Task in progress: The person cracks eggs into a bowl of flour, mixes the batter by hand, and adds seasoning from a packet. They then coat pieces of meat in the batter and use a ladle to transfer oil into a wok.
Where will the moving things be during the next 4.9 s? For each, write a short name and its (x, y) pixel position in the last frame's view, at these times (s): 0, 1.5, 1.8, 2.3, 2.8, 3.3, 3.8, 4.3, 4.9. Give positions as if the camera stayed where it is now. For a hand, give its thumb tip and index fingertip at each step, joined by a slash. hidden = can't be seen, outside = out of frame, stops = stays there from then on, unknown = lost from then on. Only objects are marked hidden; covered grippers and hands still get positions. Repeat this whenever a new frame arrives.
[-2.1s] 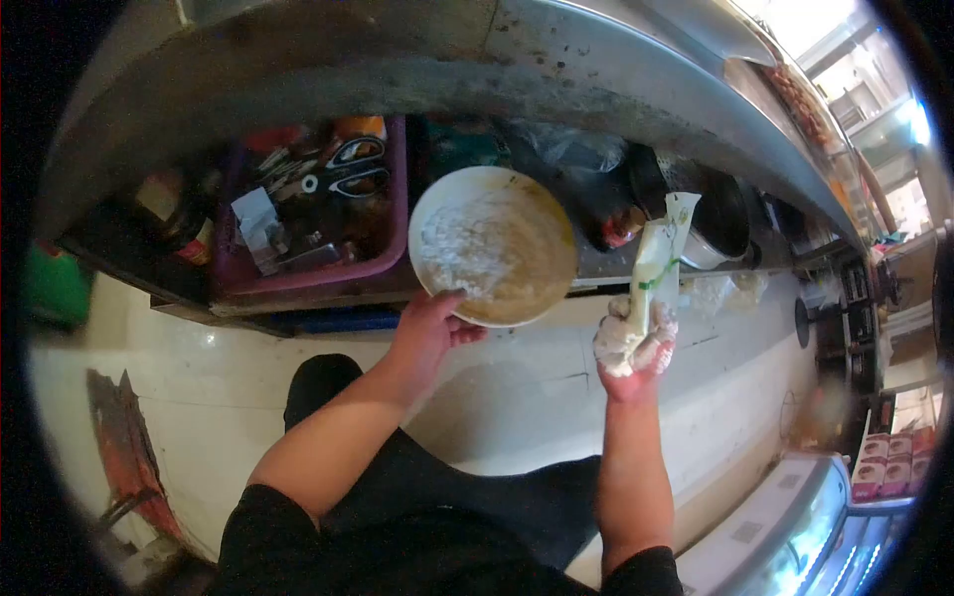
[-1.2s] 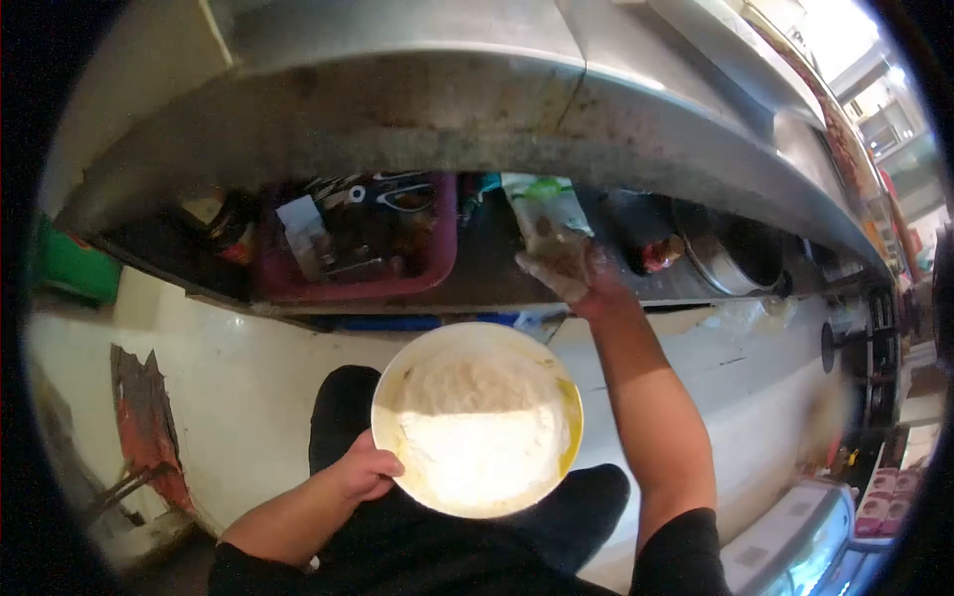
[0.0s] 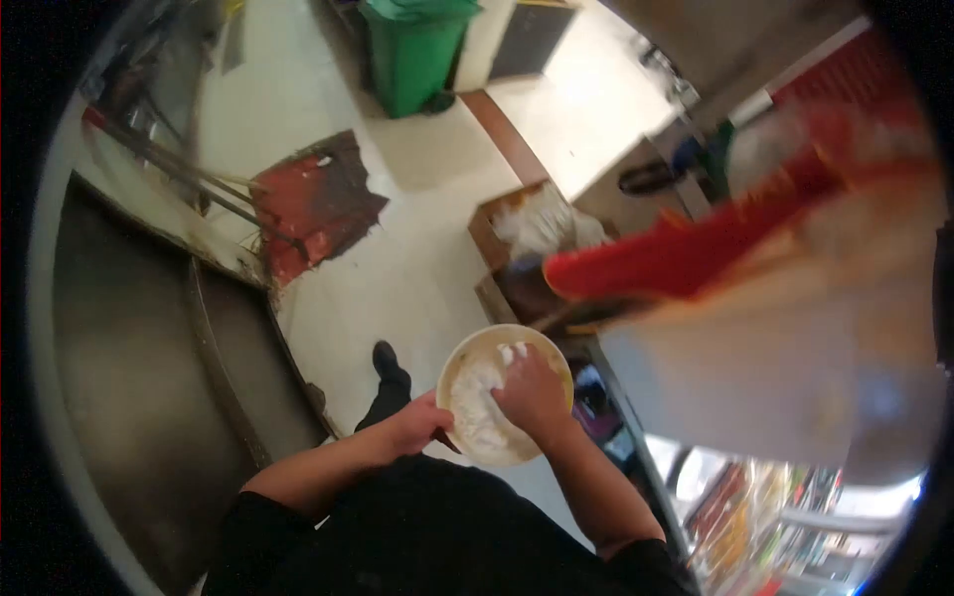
white mixing bowl of batter: (504, 395) outside outside outside outside outside outside outside outside
left hand: (454, 423)/(472, 392) outside outside outside outside outside outside outside outside
right hand: (493, 386)/(507, 356) outside outside outside outside outside outside outside outside

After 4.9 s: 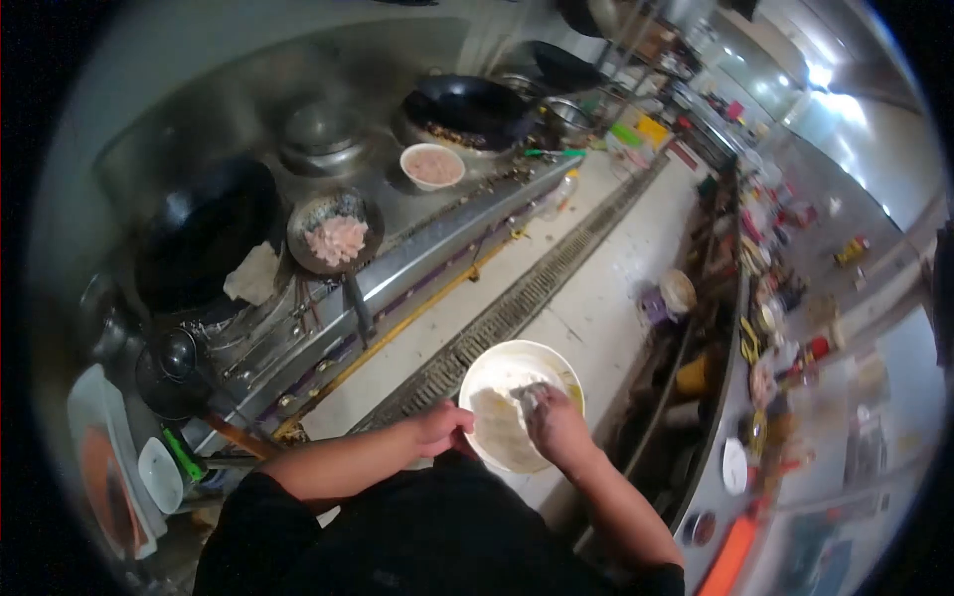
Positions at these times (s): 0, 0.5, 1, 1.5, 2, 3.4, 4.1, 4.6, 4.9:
white mixing bowl of batter: (522, 405) (449, 174) (387, 114) (356, 120) (357, 109) (339, 89) (377, 100) (400, 121) (405, 121)
left hand: (475, 425)/(493, 417) (414, 189)/(430, 191) (355, 104)/(361, 116) (325, 70)/(310, 64) (331, 110)/(333, 119) (329, 99)/(337, 101) (371, 112)/(376, 115) (403, 136)/(401, 138) (410, 137)/(404, 140)
right hand: (531, 414)/(530, 395) (509, 161)/(509, 163) (428, 118)/(425, 125) (388, 119)/(387, 124) (392, 110)/(393, 118) (371, 77)/(366, 80) (370, 99)/(370, 98) (402, 124)/(393, 125) (411, 136)/(397, 139)

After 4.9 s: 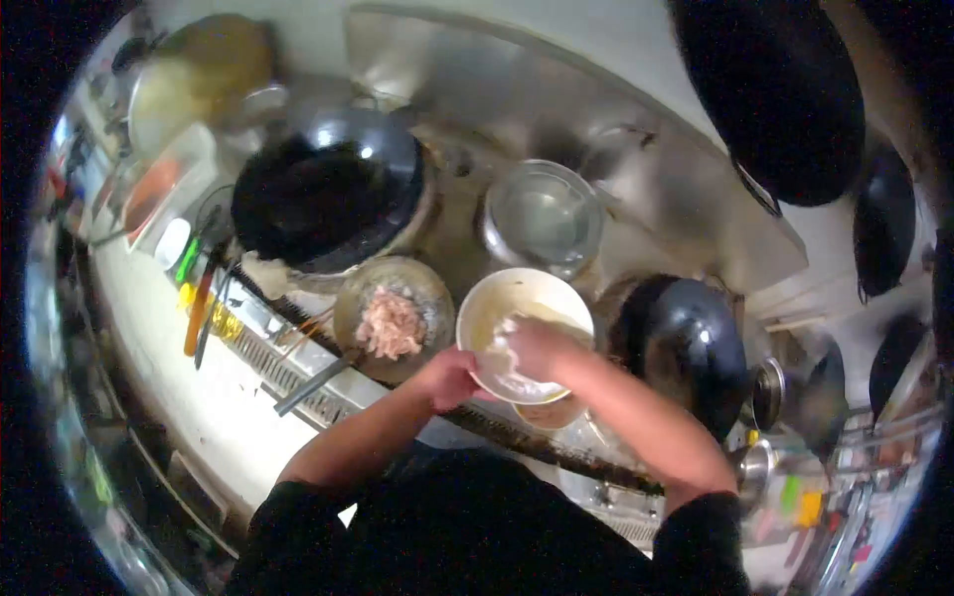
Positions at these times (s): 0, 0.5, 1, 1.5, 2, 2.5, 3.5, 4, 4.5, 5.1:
white mixing bowl of batter: (525, 335) (481, 325) (487, 321) (498, 325) (493, 332) (484, 334) (488, 326) (485, 321) (498, 317) (495, 293)
left hand: (480, 369)/(501, 351) (436, 356)/(463, 336) (432, 346)/(459, 336) (439, 346)/(466, 335) (434, 355)/(463, 346) (427, 356)/(457, 347) (431, 352)/(459, 340) (429, 346)/(456, 337) (442, 342)/(469, 333) (456, 317)/(479, 306)
right hand: (520, 354)/(512, 335) (500, 336)/(497, 313) (491, 319)/(490, 298) (471, 312)/(471, 283) (473, 339)/(470, 320) (489, 333)/(482, 316) (478, 345)/(474, 331) (491, 322)/(487, 305) (478, 326)/(478, 307) (515, 306)/(514, 297)

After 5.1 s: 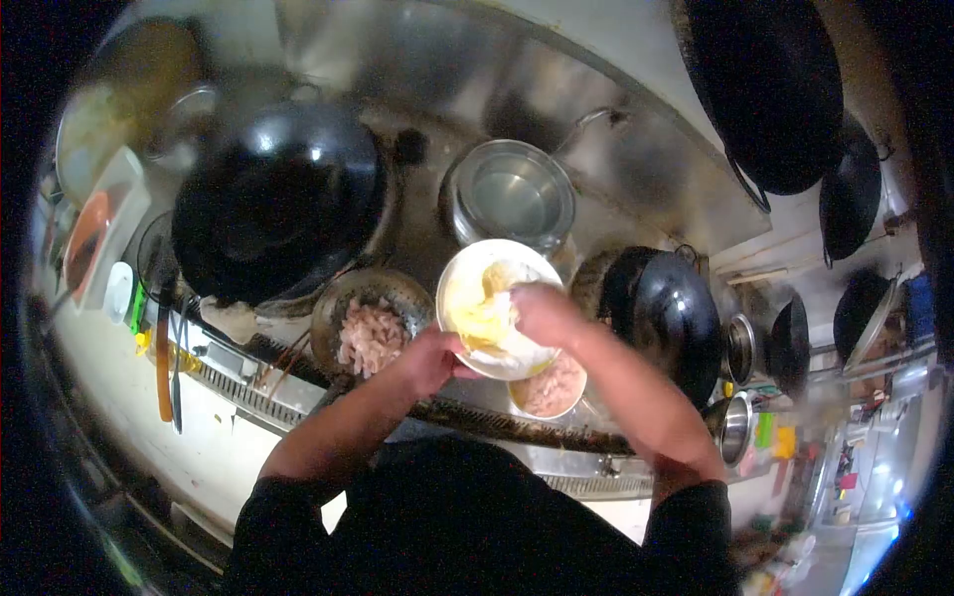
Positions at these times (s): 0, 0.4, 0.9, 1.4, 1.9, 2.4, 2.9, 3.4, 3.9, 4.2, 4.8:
white mixing bowl of batter: (501, 310) (511, 247) (524, 172) (512, 195) (512, 312) (511, 340) (508, 344) (506, 346) (502, 356) (490, 374) (464, 431)
left hand: (466, 345)/(482, 323) (490, 287)/(504, 267) (512, 204)/(519, 195) (501, 233)/(504, 210) (490, 348)/(499, 331) (486, 384)/(496, 360) (481, 387)/(490, 359) (474, 380)/(486, 361) (468, 388)/(482, 373) (456, 408)/(470, 390) (444, 477)/(453, 457)
right hand: (520, 318)/(514, 307) (531, 261)/(531, 254) (528, 211)/(530, 211) (545, 208)/(554, 207) (486, 306)/(488, 289) (489, 346)/(490, 336) (497, 360)/(487, 334) (497, 365)/(492, 344) (505, 351)/(499, 334) (478, 387)/(469, 373) (472, 441)/(470, 432)

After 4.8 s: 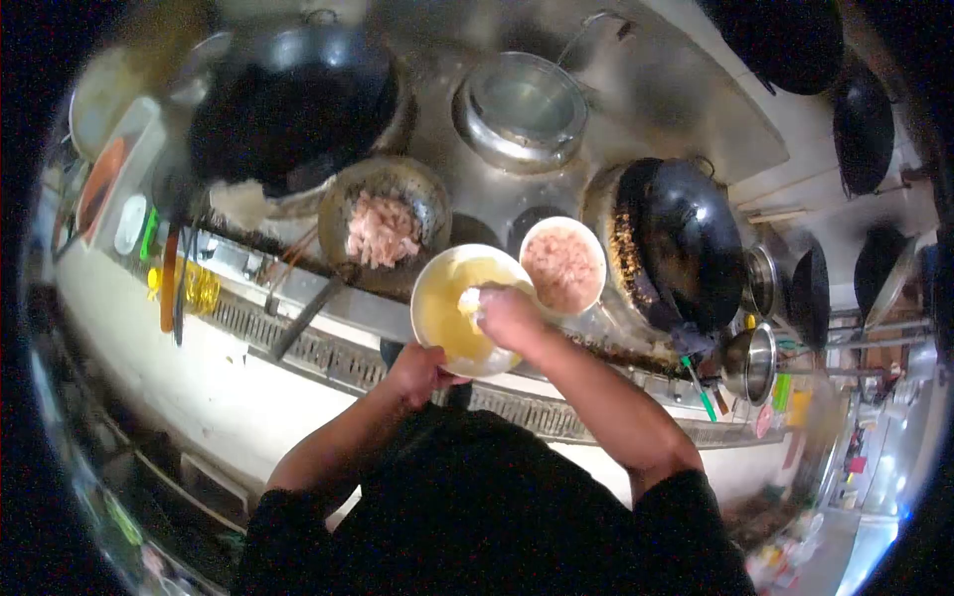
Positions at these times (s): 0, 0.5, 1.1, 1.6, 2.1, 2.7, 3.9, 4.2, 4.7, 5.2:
white mixing bowl of batter: (473, 310) (477, 342) (483, 334) (469, 297) (464, 311) (429, 286) (517, 149) (557, 105) (548, 79) (524, 172)
left hand: (448, 363)/(459, 343) (472, 387)/(474, 373) (454, 368)/(466, 351) (444, 355)/(448, 310) (427, 369)/(442, 341) (396, 342)/(412, 311) (489, 180)/(497, 169) (530, 120)/(535, 119) (531, 100)/(535, 93) (495, 198)/(502, 185)
right hand: (480, 316)/(478, 308) (484, 357)/(481, 343) (476, 369)/(485, 343) (516, 296)/(506, 291) (464, 277)/(481, 273) (437, 328)/(436, 298) (500, 163)/(490, 148) (549, 116)/(544, 112) (566, 100)/(566, 101) (490, 187)/(493, 163)

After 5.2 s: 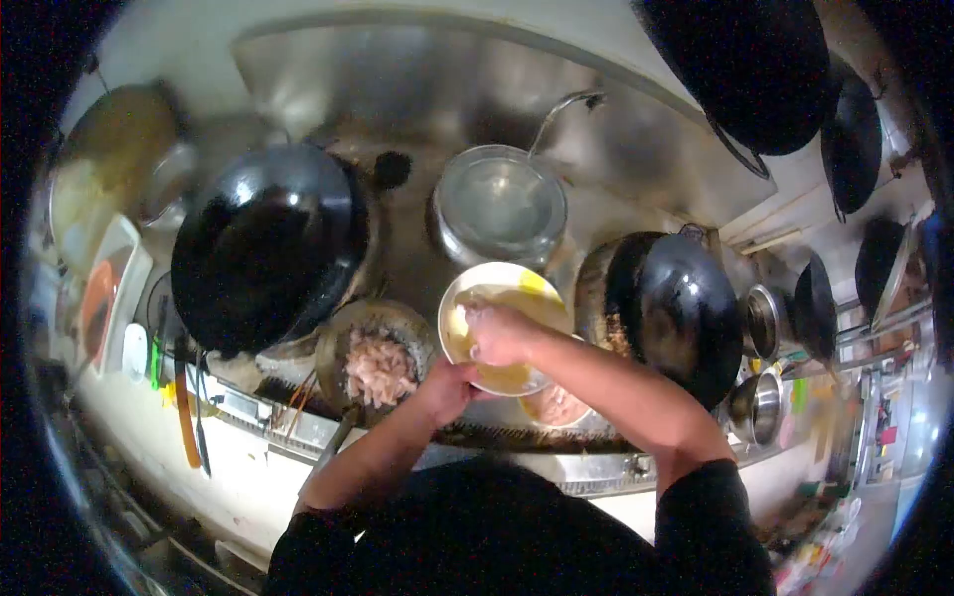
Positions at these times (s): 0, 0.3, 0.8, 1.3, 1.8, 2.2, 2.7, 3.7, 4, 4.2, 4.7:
white mixing bowl of batter: (504, 329) (452, 395) (433, 449) (456, 448) (468, 440) (473, 454) (450, 449) (439, 434) (438, 431) (459, 440) (469, 459)
left hand: (478, 369)/(485, 343) (430, 440)/(435, 406) (399, 490)/(413, 454) (421, 491)/(433, 459) (437, 485)/(444, 451) (442, 496)/(452, 462) (419, 494)/(429, 458) (428, 488)/(433, 452) (436, 489)/(428, 451) (446, 496)/(444, 462) (444, 506)/(450, 470)
right hand: (473, 346)/(472, 315) (471, 414)/(450, 399) (404, 455)/(399, 418) (452, 444)/(437, 427) (479, 464)/(461, 446) (456, 437)/(447, 413) (475, 492)/(459, 469) (446, 464)/(447, 449) (469, 417)/(462, 412) (462, 407)/(465, 401) (437, 478)/(430, 442)

